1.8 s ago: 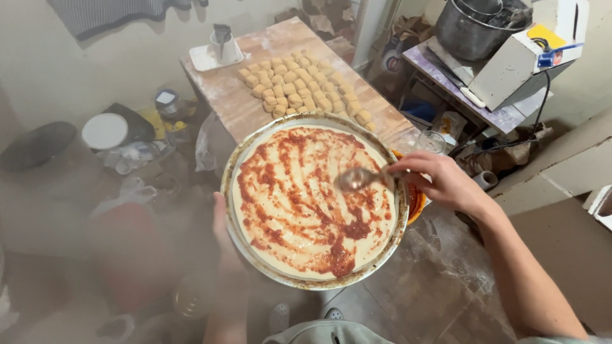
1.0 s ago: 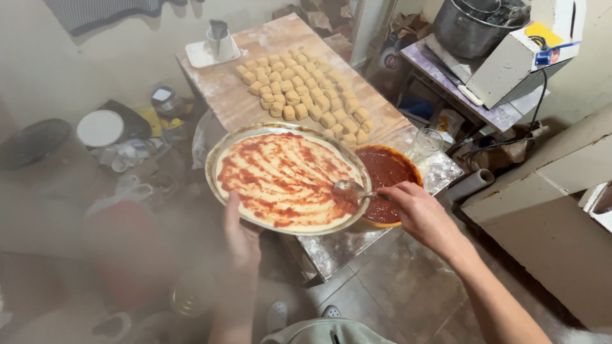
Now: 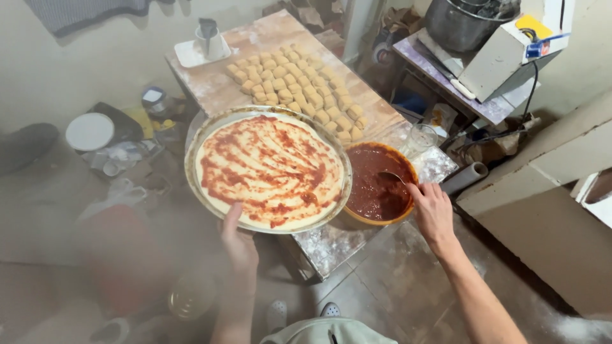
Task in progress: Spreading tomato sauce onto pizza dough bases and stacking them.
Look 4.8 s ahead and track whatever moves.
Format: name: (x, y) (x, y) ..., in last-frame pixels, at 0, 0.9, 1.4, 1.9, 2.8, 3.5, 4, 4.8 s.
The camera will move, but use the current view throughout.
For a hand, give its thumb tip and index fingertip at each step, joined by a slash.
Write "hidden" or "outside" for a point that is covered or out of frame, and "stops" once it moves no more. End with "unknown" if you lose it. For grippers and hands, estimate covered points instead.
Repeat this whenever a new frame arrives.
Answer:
stained round pizza pan with sauced dough: (269, 169) (269, 172) (266, 173) (271, 173) (270, 167) (255, 167) outside outside
metal spoon: (402, 184) (331, 205) (317, 207) (310, 209) (403, 187) hidden hidden hidden
left hand: (235, 207)/(229, 189) (255, 204)/(238, 186) (259, 204)/(240, 188) (262, 203)/(245, 185) (232, 207)/(231, 187) (178, 221)/(197, 191) outside outside
right hand: (419, 201)/(409, 185) (356, 213)/(345, 202) (344, 216)/(332, 201) (342, 221)/(330, 206) (421, 207)/(410, 190) (360, 150)/(345, 139) (180, 46)/(155, 44) outside

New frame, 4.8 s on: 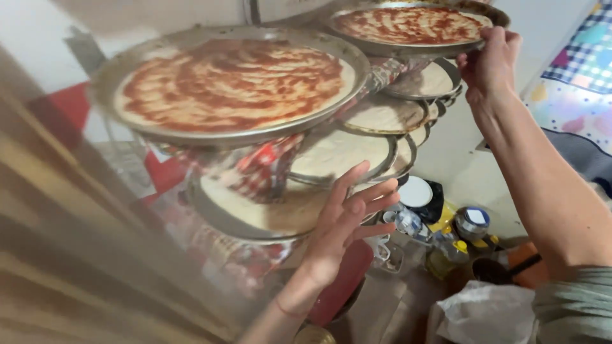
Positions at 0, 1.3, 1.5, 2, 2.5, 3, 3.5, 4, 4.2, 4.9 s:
stained round pizza pan with sauced dough: (414, 26) (285, 20) (285, 20) hidden hidden hidden hidden hidden hidden hidden
silver round pizza pan with dough: (421, 78) (431, 102) (476, 163) outside outside outside outside outside outside outside
left hand: (356, 199)/(366, 165) (396, 180)/(401, 172) (405, 206)/(409, 197) (418, 325)/(434, 317) outside outside outside outside outside outside
right hand: (488, 28)/(494, 31) (484, 140)/(490, 131) (546, 227)/(561, 215) outside outside outside outside outside outside outside

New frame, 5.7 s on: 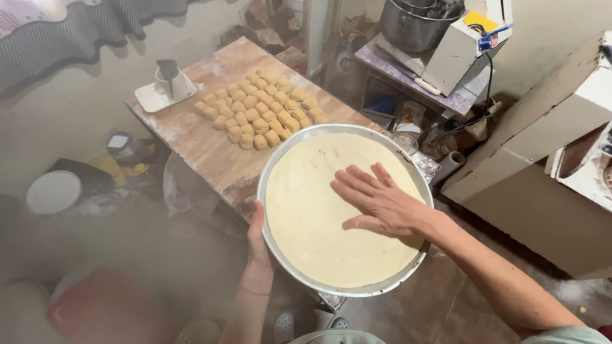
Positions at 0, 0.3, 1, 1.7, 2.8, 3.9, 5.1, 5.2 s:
metal spoon: (417, 221) (417, 221) (417, 221) (417, 221) (417, 221) (402, 211) (393, 186) (376, 184)
silver round pizza pan with dough: (344, 210) (345, 216) (321, 166) (323, 184) (322, 185) (265, 184) (285, 198) (301, 201)
left hand: (255, 202)/(287, 188) (246, 188)/(282, 178) (299, 221)/(292, 198) (284, 229)/(281, 204) (276, 223)/(275, 201) (204, 227)/(216, 201) (222, 228)/(238, 206) (233, 227)/(250, 206)
right hand: (349, 229)/(334, 183) (398, 158)/(399, 140) (413, 183)/(404, 176) (391, 171)/(390, 167) (395, 160)/(397, 136) (417, 222)/(415, 215) (418, 196)/(403, 183) (399, 190)/(387, 179)

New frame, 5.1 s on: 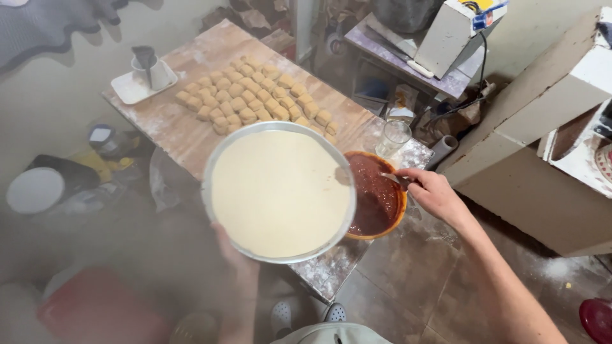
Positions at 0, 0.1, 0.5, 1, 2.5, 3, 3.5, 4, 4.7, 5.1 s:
metal spoon: (390, 178) (373, 176) (338, 156) (341, 155) (346, 203) (334, 202) (320, 200) (313, 168) (379, 130) (362, 216)
silver round pizza pan with dough: (279, 192) (296, 195) (335, 210) (342, 212) (349, 184) (360, 189) (363, 190) (367, 199) (351, 192) (331, 178)
left hand: (214, 226)/(231, 202) (226, 224)/(244, 201) (245, 221)/(277, 199) (248, 220)/(279, 199) (249, 134)/(288, 131) (266, 128)/(302, 129) (271, 127)/(305, 130) (278, 130)/(316, 133) (257, 135)/(293, 133) (241, 142)/(274, 134)
right hand: (415, 187)/(400, 173) (397, 182)/(384, 171) (375, 160)/(356, 152) (367, 166)/(355, 149) (381, 190)/(353, 175) (365, 188)/(340, 178) (357, 183)/(330, 173) (344, 175)/(319, 170) (412, 136)/(404, 122) (390, 214)/(367, 201)

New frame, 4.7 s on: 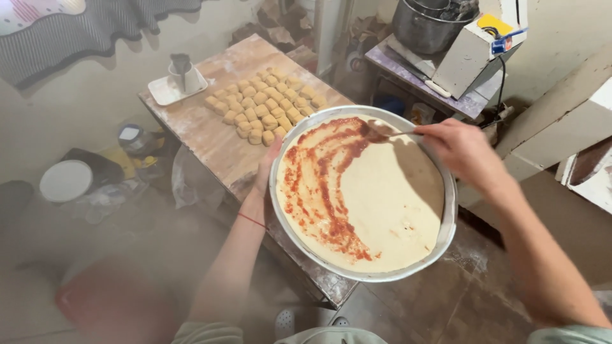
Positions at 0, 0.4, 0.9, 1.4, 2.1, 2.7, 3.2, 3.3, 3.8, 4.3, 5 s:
metal spoon: (394, 134) (374, 213) (396, 218) (373, 230) (398, 179) (388, 171) (349, 143) (365, 148) (383, 230) (364, 202) (383, 213)
silver round pizza pan with dough: (363, 193) (345, 179) (254, 180) (260, 169) (306, 194) (324, 221) (333, 236) (330, 232) (308, 191) (313, 197) (322, 210)
left hand: (278, 134)/(311, 135) (263, 140)/(294, 135) (207, 201)/(224, 178) (198, 209)/(211, 178) (227, 207)/(249, 182) (224, 205)/(260, 187) (230, 206)/(262, 198) (228, 205)/(261, 194) (216, 205)/(243, 182) (223, 206)/(250, 181) (223, 201)/(253, 181)
right hand: (424, 142)/(417, 129) (401, 215)/(379, 201) (416, 220)/(400, 213) (379, 231)/(371, 221) (418, 186)/(412, 173) (415, 174)/(395, 167) (372, 146)/(357, 139) (395, 140)/(376, 140) (424, 232)/(401, 221) (400, 207)/(387, 192) (411, 205)/(395, 200)

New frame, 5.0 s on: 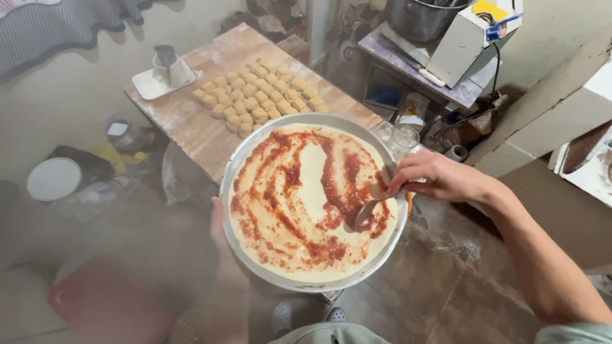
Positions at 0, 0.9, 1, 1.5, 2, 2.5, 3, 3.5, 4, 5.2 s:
metal spoon: (375, 203) (334, 165) (338, 155) (348, 137) (335, 197) (356, 141) (376, 150) (375, 176) (332, 204) (351, 201)
silver round pizza pan with dough: (314, 202) (318, 206) (317, 206) (315, 206) (315, 205) (318, 207) (316, 205) (294, 185) (287, 177) (276, 169)
left hand: (213, 197)/(243, 175) (221, 192)/(254, 175) (220, 193)/(254, 174) (219, 194)/(253, 175) (220, 193)/(252, 176) (221, 193)/(254, 176) (220, 195)/(251, 177) (220, 199)/(239, 179) (261, 203)/(252, 184) (232, 208)/(236, 184)
right hand: (403, 193)/(387, 189) (358, 179)/(345, 171) (363, 166)/(349, 151) (369, 145)/(358, 135) (356, 193)/(337, 187) (379, 147)/(370, 137) (395, 158)/(387, 147) (395, 186)/(387, 173) (360, 215)/(351, 200) (375, 215)/(365, 201)

